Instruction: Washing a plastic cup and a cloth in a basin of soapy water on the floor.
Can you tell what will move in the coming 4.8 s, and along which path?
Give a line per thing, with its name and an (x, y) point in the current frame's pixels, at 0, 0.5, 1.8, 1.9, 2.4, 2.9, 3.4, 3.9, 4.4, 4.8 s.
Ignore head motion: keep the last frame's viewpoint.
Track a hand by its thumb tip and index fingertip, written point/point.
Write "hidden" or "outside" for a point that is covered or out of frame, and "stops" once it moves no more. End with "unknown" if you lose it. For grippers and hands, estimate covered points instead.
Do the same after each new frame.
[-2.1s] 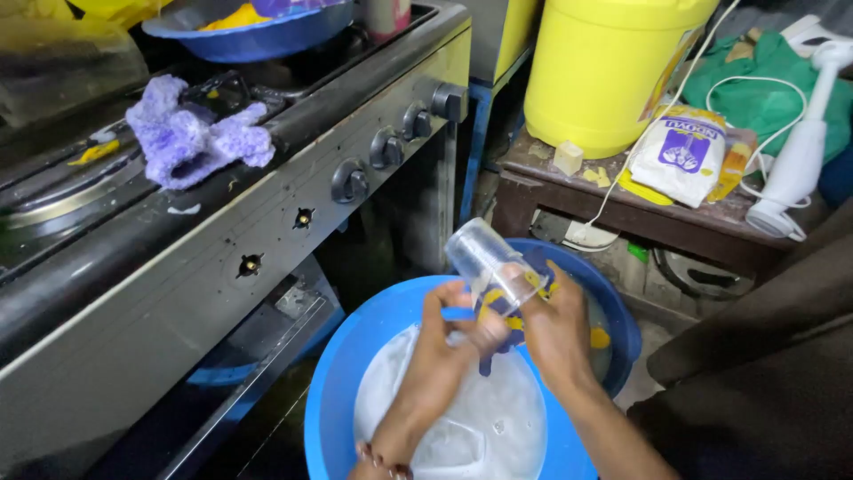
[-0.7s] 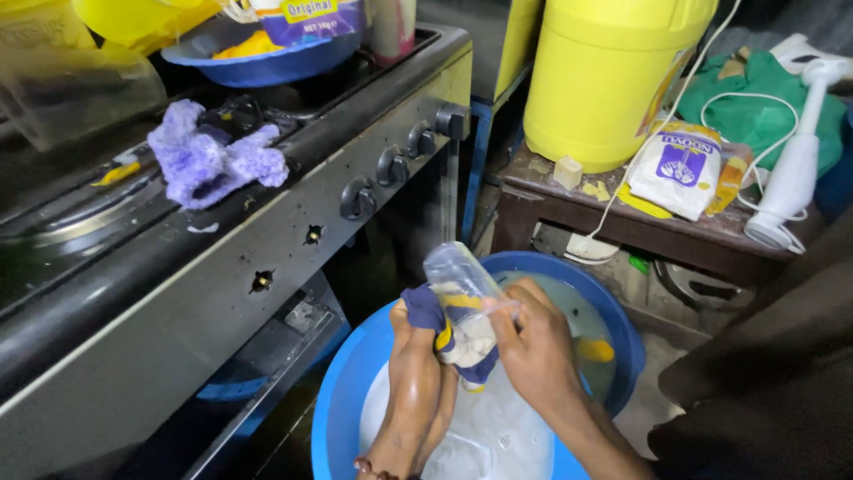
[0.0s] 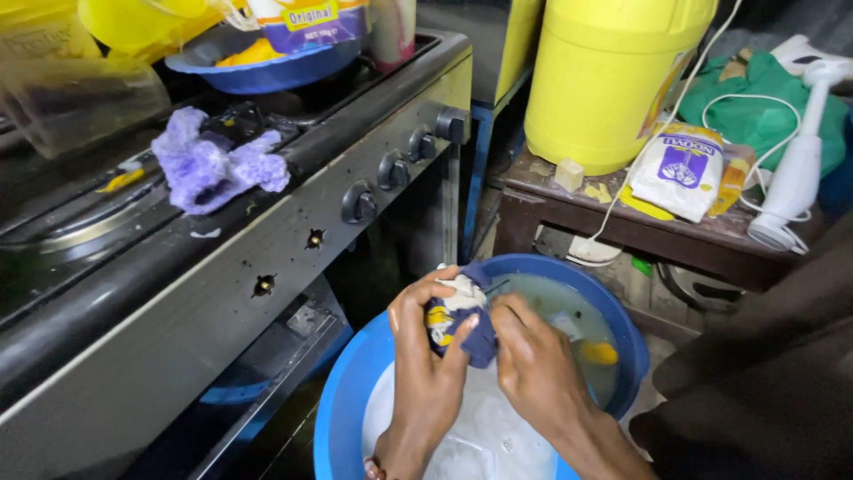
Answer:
clear plastic cup: (469, 304) (481, 319) (484, 304) (476, 306) (467, 330) (452, 333) (450, 324) (448, 329) (470, 333) (461, 343)
navy, yellow and white striped cloth: (457, 317) (445, 318) (452, 342) (450, 336) (417, 315) (408, 310) (403, 311) (403, 309) (416, 325) (410, 322)
left hand: (472, 316)/(455, 297) (470, 325)/(437, 292) (430, 297)/(452, 299) (455, 306)/(436, 280) (417, 291)/(422, 277) (413, 284)/(414, 281) (407, 284)/(402, 286) (411, 283)/(413, 293) (428, 290)/(430, 281) (420, 280)/(415, 286)
right hand: (508, 335)/(490, 320) (505, 315)/(501, 315) (509, 307)/(514, 334) (490, 325)/(506, 339) (447, 371)/(465, 381) (473, 325)/(480, 359) (469, 334)/(485, 324) (441, 349)/(440, 383) (494, 343)/(502, 374) (489, 348)/(505, 376)

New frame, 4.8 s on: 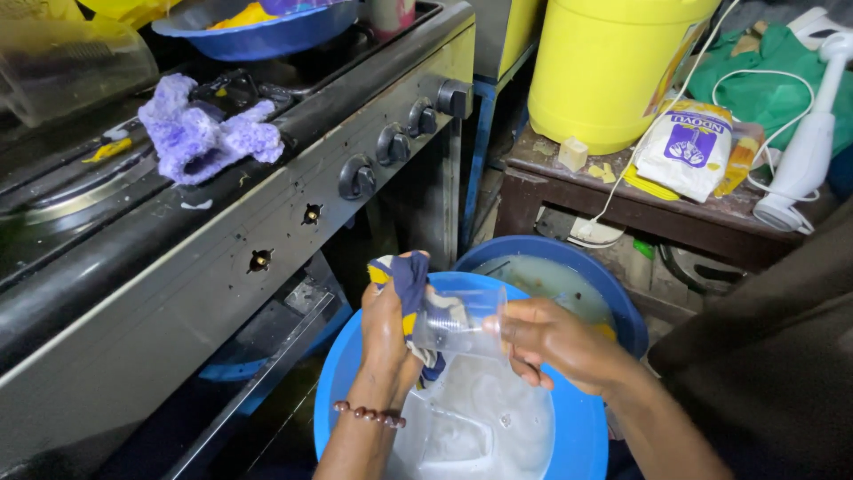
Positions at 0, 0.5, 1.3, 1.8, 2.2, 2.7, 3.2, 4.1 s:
clear plastic cup: (460, 321) (483, 244) (417, 225) (422, 237) (402, 234) (413, 243) (413, 245) (422, 269)
navy, yellow and white striped cloth: (408, 300) (470, 339) (455, 320) (499, 280) (493, 249) (533, 256) (495, 279) (440, 279)
left hand: (418, 258)/(414, 264) (463, 279)/(473, 249) (400, 254)/(424, 216) (424, 266)/(424, 230) (407, 249)/(428, 227) (388, 237)/(431, 236) (398, 244)/(424, 233) (427, 247)/(410, 245)
right hand: (488, 326)/(504, 354) (507, 266)/(523, 295) (468, 341)/(458, 326) (581, 248)/(568, 224) (549, 223)/(565, 161) (554, 190)/(539, 167) (483, 285)/(505, 261) (463, 343)/(431, 292)

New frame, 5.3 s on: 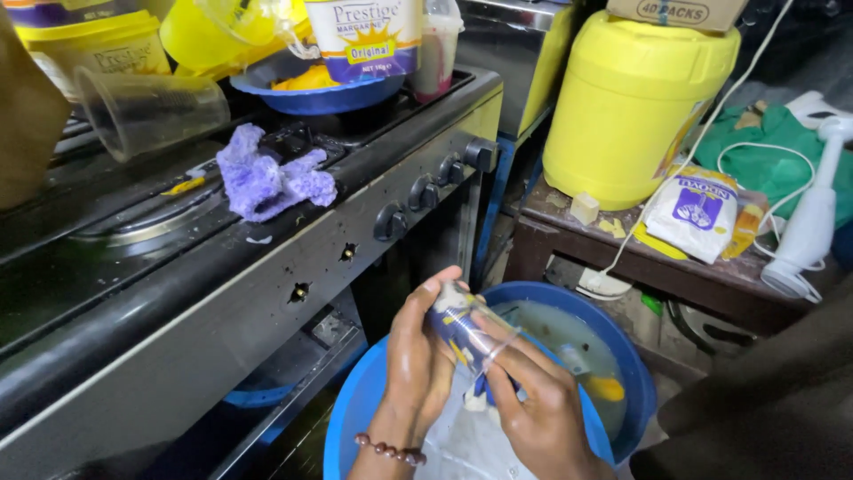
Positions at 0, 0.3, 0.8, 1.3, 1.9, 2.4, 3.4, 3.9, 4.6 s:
clear plastic cup: (469, 325) (465, 330) (474, 351) (472, 348) (481, 337) (475, 358) (478, 334) (454, 338) (441, 317)
navy, yellow and white striped cloth: (467, 341) (458, 341) (472, 368) (467, 368) (474, 352) (467, 379) (476, 359) (465, 393) (473, 334)
left hand: (431, 283)/(459, 270) (427, 283)/(447, 270) (448, 298)/(469, 287) (444, 290)/(463, 282) (443, 283)/(466, 275) (442, 303)/(468, 292) (444, 302)/(467, 282) (439, 296)/(455, 301) (453, 293)/(443, 297)
right hand: (489, 360)/(476, 328) (477, 372)/(461, 318) (486, 371)/(464, 329) (473, 370)/(468, 326) (495, 366)/(474, 312) (485, 378)/(466, 343) (478, 362)/(476, 314) (474, 403)/(456, 340) (469, 372)/(459, 318)

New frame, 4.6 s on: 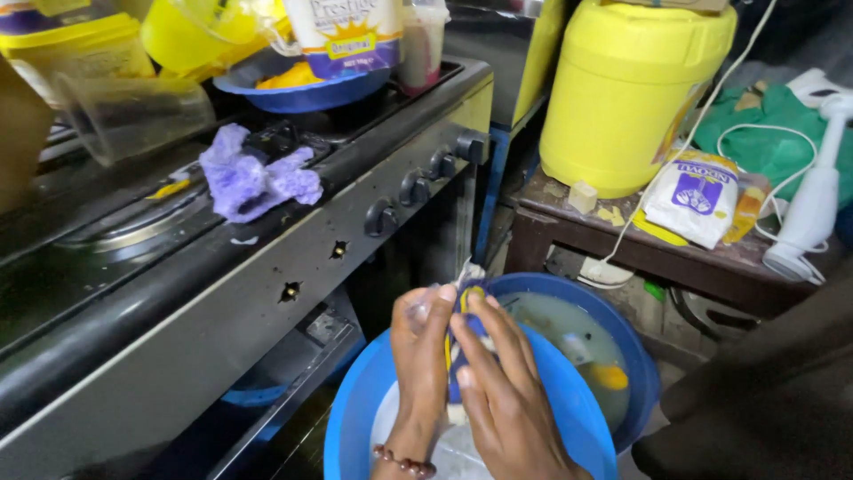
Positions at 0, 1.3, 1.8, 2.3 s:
clear plastic cup: (437, 316) (539, 315) (565, 300) (512, 321)
navy, yellow and white striped cloth: (467, 333) (508, 350) (489, 344) (473, 335)
left hand: (448, 291)/(439, 295) (478, 338)/(491, 320) (482, 352)/(485, 312) (489, 339)/(488, 309)
right hand: (463, 371)/(453, 317) (531, 316)/(531, 308) (564, 306)/(542, 309) (529, 328)/(539, 339)

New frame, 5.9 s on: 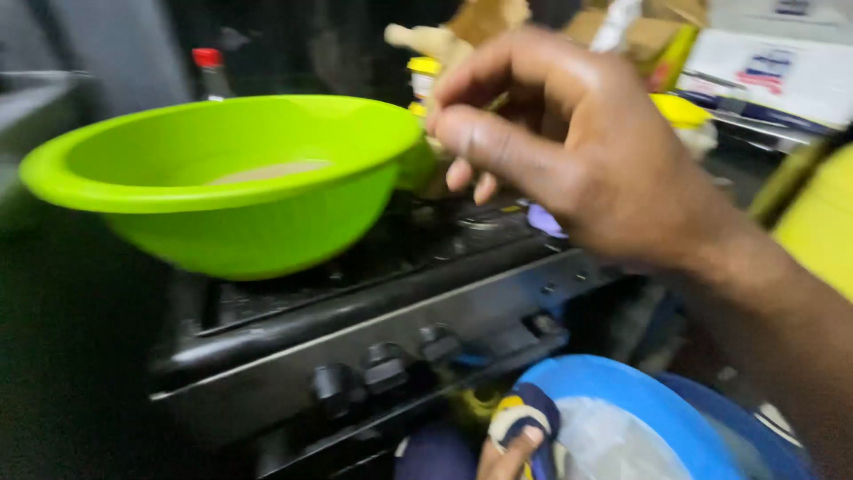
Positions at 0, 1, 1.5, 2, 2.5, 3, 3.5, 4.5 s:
navy, yellow and white striped cloth: (522, 424) (810, 436) (843, 453) outside outside (842, 458) (831, 456) (768, 436)
clear plastic cup: hidden hidden hidden hidden (666, 438) (630, 476) (634, 463) (671, 473)
left hand: (546, 433)/(550, 414) outside/(661, 459) outside/(662, 450) outside/(666, 451) (694, 467)/(658, 447) outside/(634, 476) (641, 470)/(645, 479) (658, 415)/(676, 441)
right hand: (440, 140)/(437, 124) (822, 386)/(781, 404) outside/(833, 420) outside outside outside/(839, 418) (845, 397)/(826, 411) (810, 396)/(757, 390)

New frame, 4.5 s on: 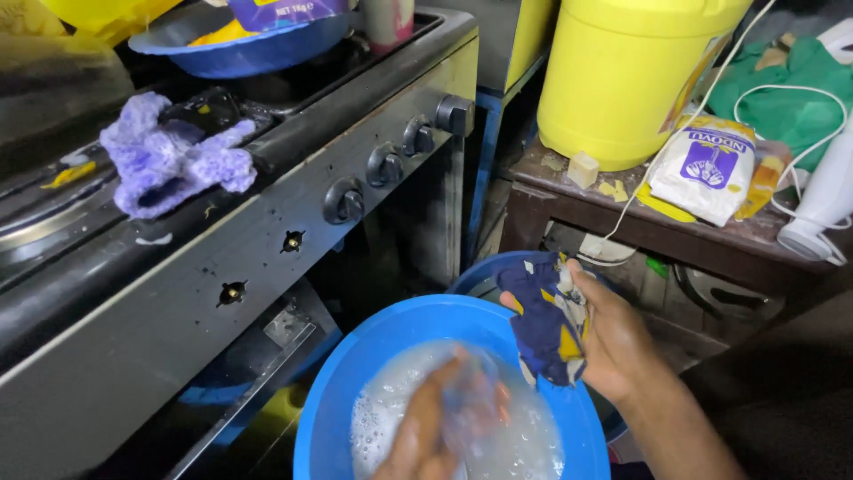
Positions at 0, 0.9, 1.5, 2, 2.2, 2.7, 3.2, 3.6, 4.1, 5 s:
navy, yellow and white striped cloth: (546, 317) (434, 337) (489, 350) (432, 338) (465, 343) (448, 329) (472, 397) (452, 327) (533, 290) (432, 370)
clear plastic cup: (472, 400) (412, 343) (450, 336) (411, 332) (433, 324) (427, 329) (443, 362) (414, 320) (431, 354) (412, 350)
left hand: (449, 342)/(472, 359) (409, 307)/(404, 330) (422, 310)/(433, 306) (392, 300)/(408, 324) (411, 304)/(433, 322) (419, 322)/(428, 341) (397, 327)/(438, 342) (427, 307)/(412, 300) (439, 315)/(444, 321) (379, 288)/(386, 303)
right hand: (572, 262)/(532, 269) (432, 352)/(434, 304) (495, 301)/(454, 305) (439, 372)/(424, 332) (472, 316)/(455, 306) (447, 366)/(441, 313) (465, 319)/(428, 328) (439, 355)/(452, 301) (523, 309)/(518, 260) (438, 402)/(442, 383)

